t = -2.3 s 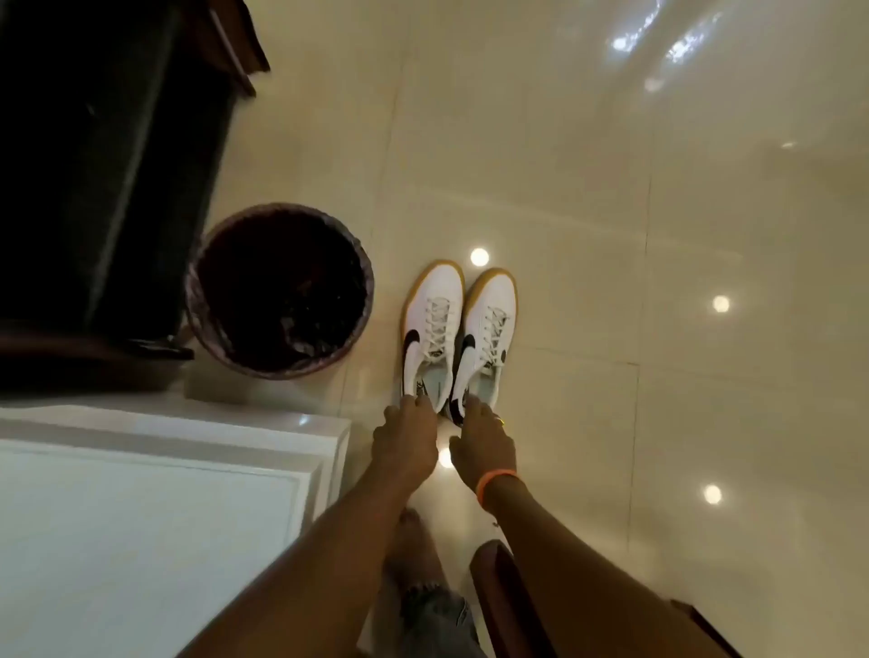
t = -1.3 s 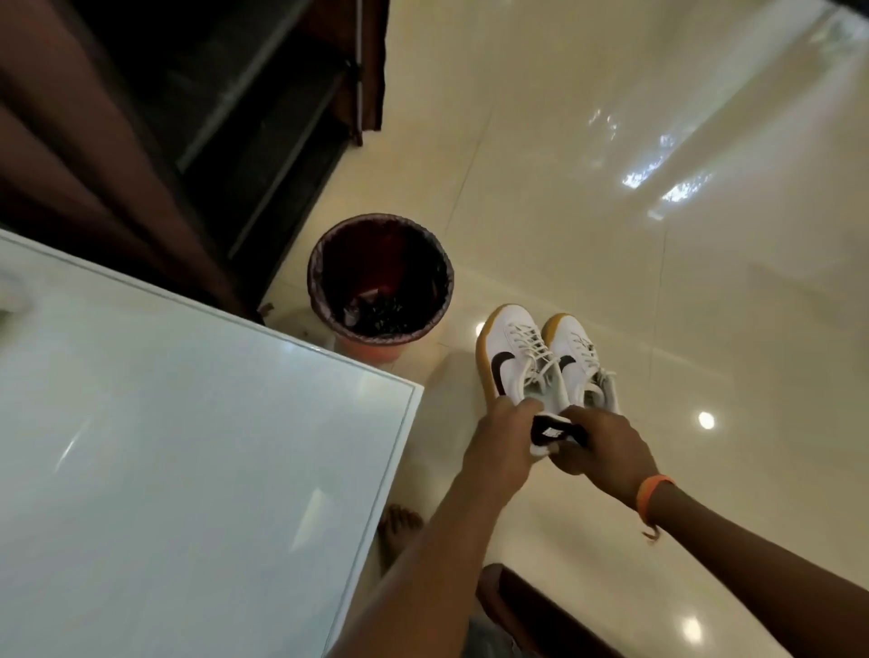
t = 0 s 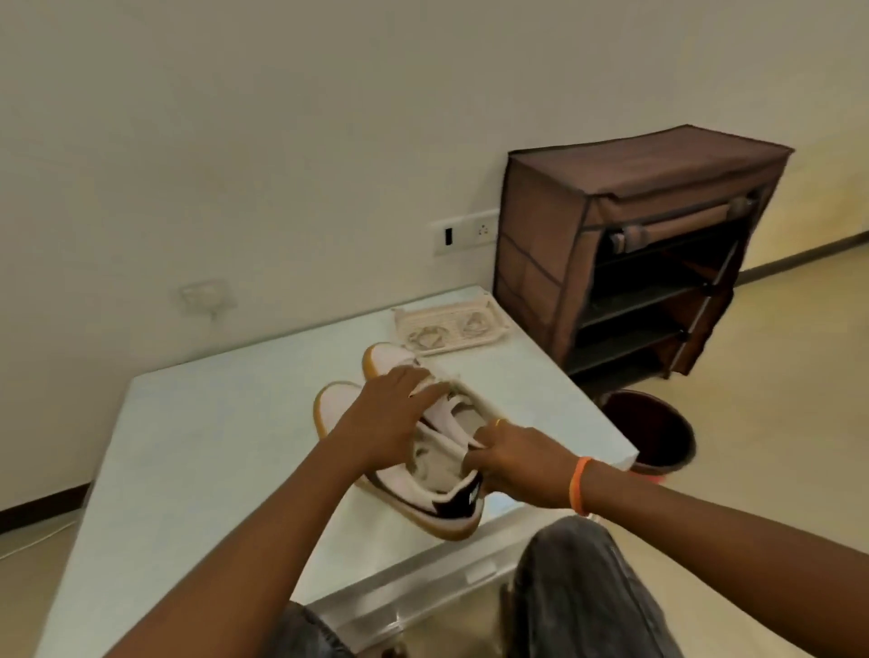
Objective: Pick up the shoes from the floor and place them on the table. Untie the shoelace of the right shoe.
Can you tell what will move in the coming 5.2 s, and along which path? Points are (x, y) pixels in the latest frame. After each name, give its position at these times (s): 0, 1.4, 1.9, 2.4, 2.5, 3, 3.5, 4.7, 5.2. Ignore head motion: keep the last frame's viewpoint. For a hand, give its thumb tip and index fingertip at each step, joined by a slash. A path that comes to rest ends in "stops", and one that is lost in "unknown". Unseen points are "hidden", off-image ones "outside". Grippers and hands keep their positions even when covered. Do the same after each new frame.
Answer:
white sneaker with gum sole: (396, 459) (418, 459) (409, 461) stops
white sneaker with gum sole: (437, 400) (364, 480) (347, 476) (341, 471) (341, 471) (341, 471) (341, 471) (341, 471) (322, 469)
left hand: (411, 441)/(437, 382) (381, 423)/(366, 438) (370, 441)/(357, 430) (365, 428)/(358, 425) (379, 416)/(372, 412) (374, 405)/(376, 406) (371, 413)/(364, 418) (377, 443)/(370, 411) (341, 456)/(337, 404)
right hand: (470, 484)/(460, 468) (406, 458)/(420, 424) (405, 453)/(415, 432) (405, 421)/(403, 412) (406, 419)/(405, 417) (401, 417)/(403, 415) (412, 413)/(411, 391) (466, 400)/(458, 409) (425, 415)/(437, 416)

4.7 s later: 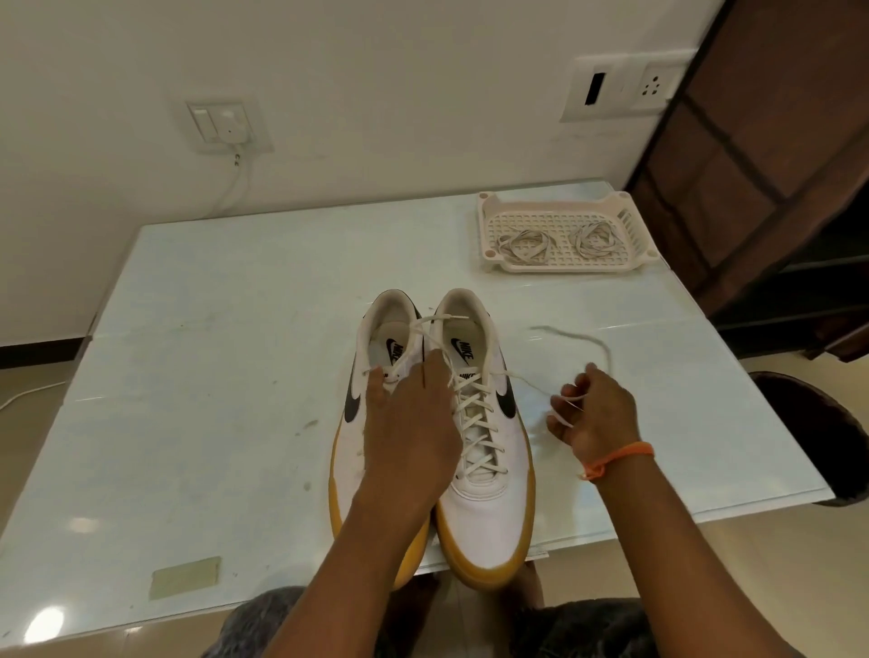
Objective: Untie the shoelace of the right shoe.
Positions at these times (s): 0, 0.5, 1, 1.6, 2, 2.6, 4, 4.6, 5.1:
white sneaker with gum sole: (380, 437) (355, 428) (337, 414) stops
white shoelace: (489, 407) (479, 409) (489, 409) (477, 410) (484, 416) (478, 411) (463, 419) (471, 396) (470, 392)
left hand: (440, 403)/(436, 353) (384, 407)/(389, 332) (469, 369)/(467, 364) (449, 371)/(439, 383) (476, 368)/(475, 373) (461, 361)/(459, 334) (388, 359)/(384, 378) (471, 394)/(447, 373) (468, 384)/(462, 401)
right hand: (583, 363)/(569, 377) (515, 372)/(527, 373) (520, 367)/(506, 342) (502, 363)/(474, 360) (495, 380)/(518, 360) (476, 398)/(493, 406) (481, 396)/(500, 400) (480, 370)/(479, 374) (476, 368)/(477, 350)

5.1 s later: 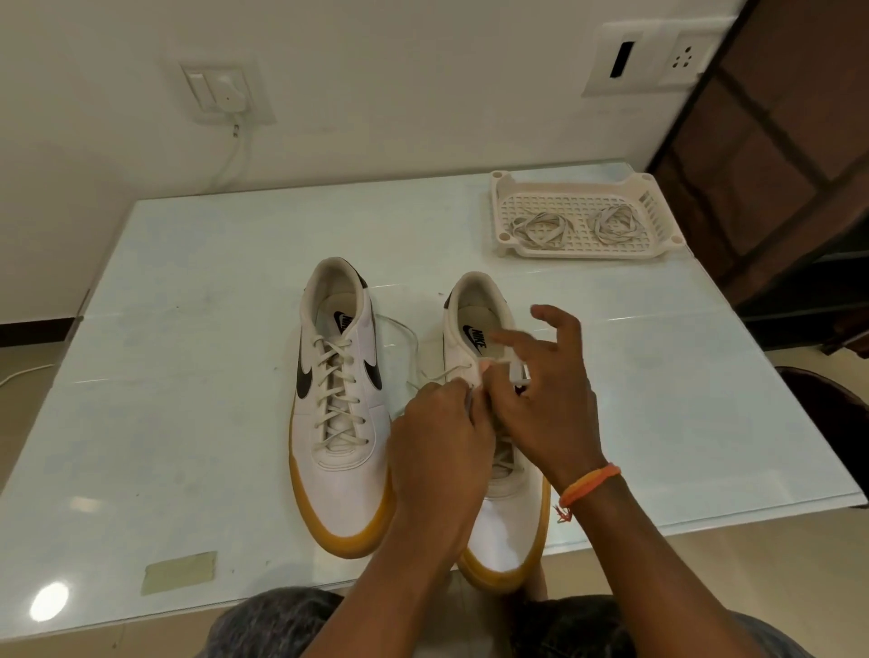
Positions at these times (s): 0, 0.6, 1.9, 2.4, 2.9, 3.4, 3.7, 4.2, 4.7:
white shoelace: (485, 384) (508, 397) (500, 410) (497, 417) (502, 415) (484, 413) (491, 415) stops
left hand: (483, 376)/(475, 393) (484, 373)/(478, 392) (479, 364)/(479, 398) (454, 347)/(454, 365) (487, 372)/(480, 370) (464, 376)/(453, 402) (494, 369)/(484, 373) (469, 354)/(478, 355) (475, 378)/(484, 361)
right hand: (492, 359)/(493, 339) (554, 332)/(544, 340) (495, 357)/(495, 358) (582, 336)/(581, 318) (510, 367)/(493, 349) (511, 357)/(494, 349) stops

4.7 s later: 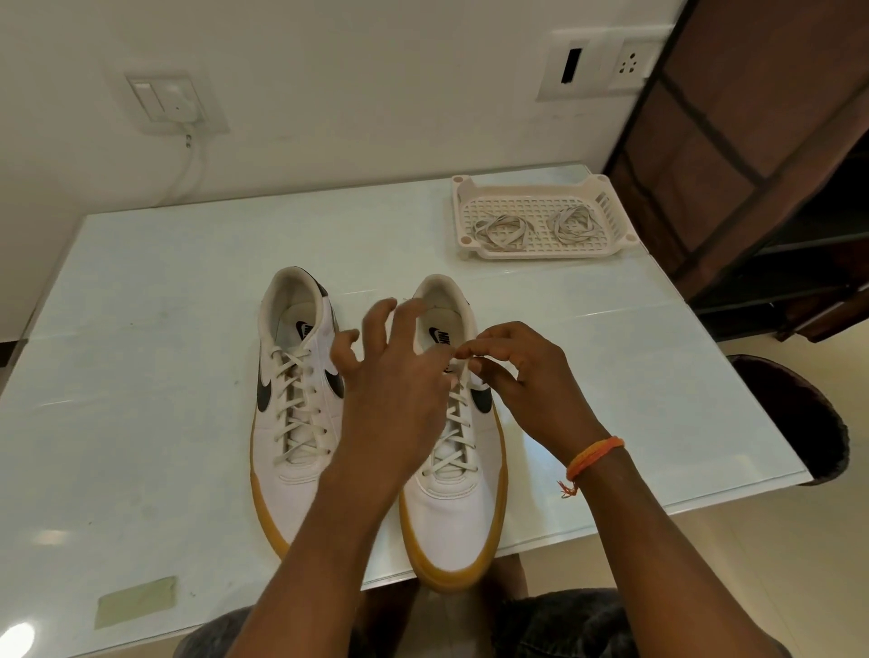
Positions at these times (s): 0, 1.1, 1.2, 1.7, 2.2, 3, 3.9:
white sneaker with gum sole: (449, 433) (450, 433) (451, 434) (452, 433) (451, 435) (467, 417) (466, 413)
white shoelace: (455, 417) (451, 417) (440, 412) (432, 415) (442, 424) (461, 397) (467, 387)
left hand: (436, 382)/(444, 365) (405, 384)/(430, 370) (371, 361)/(395, 348) (310, 337)/(315, 334) (383, 427)/(386, 418) (467, 418)/(437, 367) (462, 429)/(432, 366)
right hand: (472, 361)/(459, 351) (478, 361)/(464, 353) (479, 361)/(464, 354) (480, 381)/(466, 356) (446, 380)/(442, 370) (485, 348)/(486, 343) (521, 329)/(512, 326)

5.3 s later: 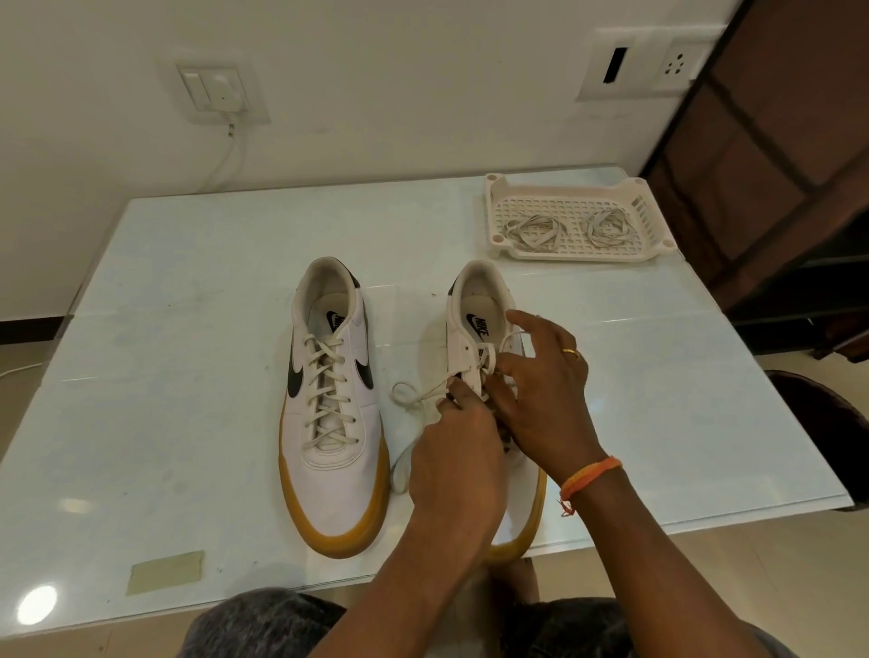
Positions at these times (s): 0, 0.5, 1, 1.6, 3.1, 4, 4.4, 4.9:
white sneaker with gum sole: (493, 412) (495, 411) (492, 412) (492, 412) (481, 406) stops
white shoelace: (482, 391) (521, 378) (504, 392) (521, 395) (498, 398) (494, 397) (460, 392) (482, 397)
left hand: (488, 420)/(465, 367) (490, 418)/(463, 361) (485, 374)/(468, 401) (477, 365)/(456, 405) (485, 356)/(487, 356) (488, 358)/(484, 355) (404, 321)/(407, 314) (471, 344)/(472, 348)
right hand: (484, 372)/(486, 375) (587, 312)/(587, 319) (491, 384)/(491, 364) (582, 336)/(590, 335) (480, 409)/(502, 432) (480, 405)/(502, 434) stops

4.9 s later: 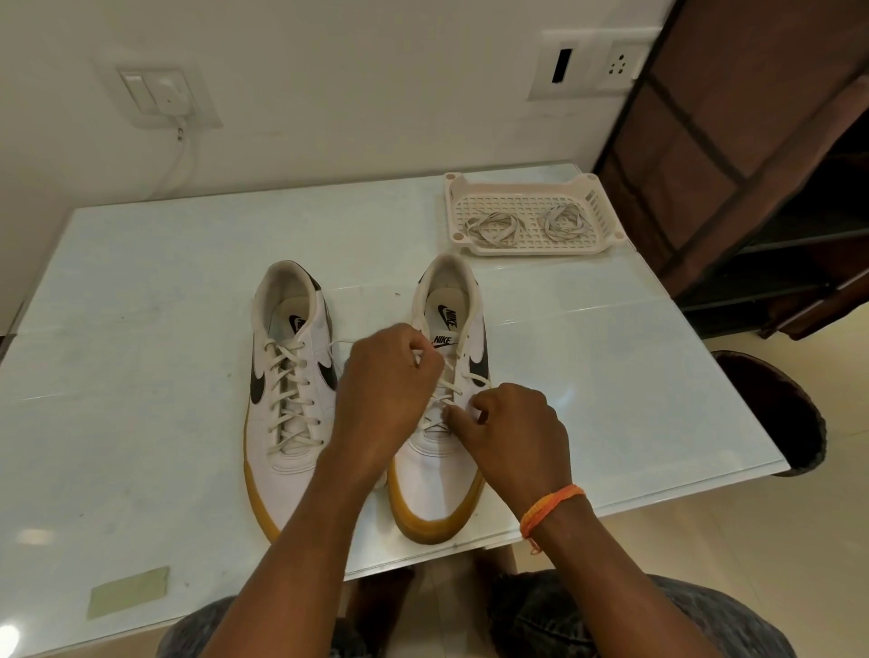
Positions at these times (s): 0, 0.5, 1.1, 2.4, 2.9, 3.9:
white sneaker with gum sole: (443, 399) (442, 399) (445, 398) (442, 399) (461, 388) (469, 385)
white shoelace: (444, 391) (420, 385) (451, 394) (436, 389) (443, 379) (473, 377)
left hand: (430, 339)/(433, 344) (339, 329)/(341, 337) (449, 369)/(447, 359) (428, 379)/(412, 409) (450, 373)/(455, 406) (460, 372)/(461, 400)
right hand: (441, 398)/(468, 431) (442, 395)/(467, 411) (457, 378)/(467, 367) (444, 371)/(452, 381) (457, 364)/(458, 348) (521, 334)/(514, 333)

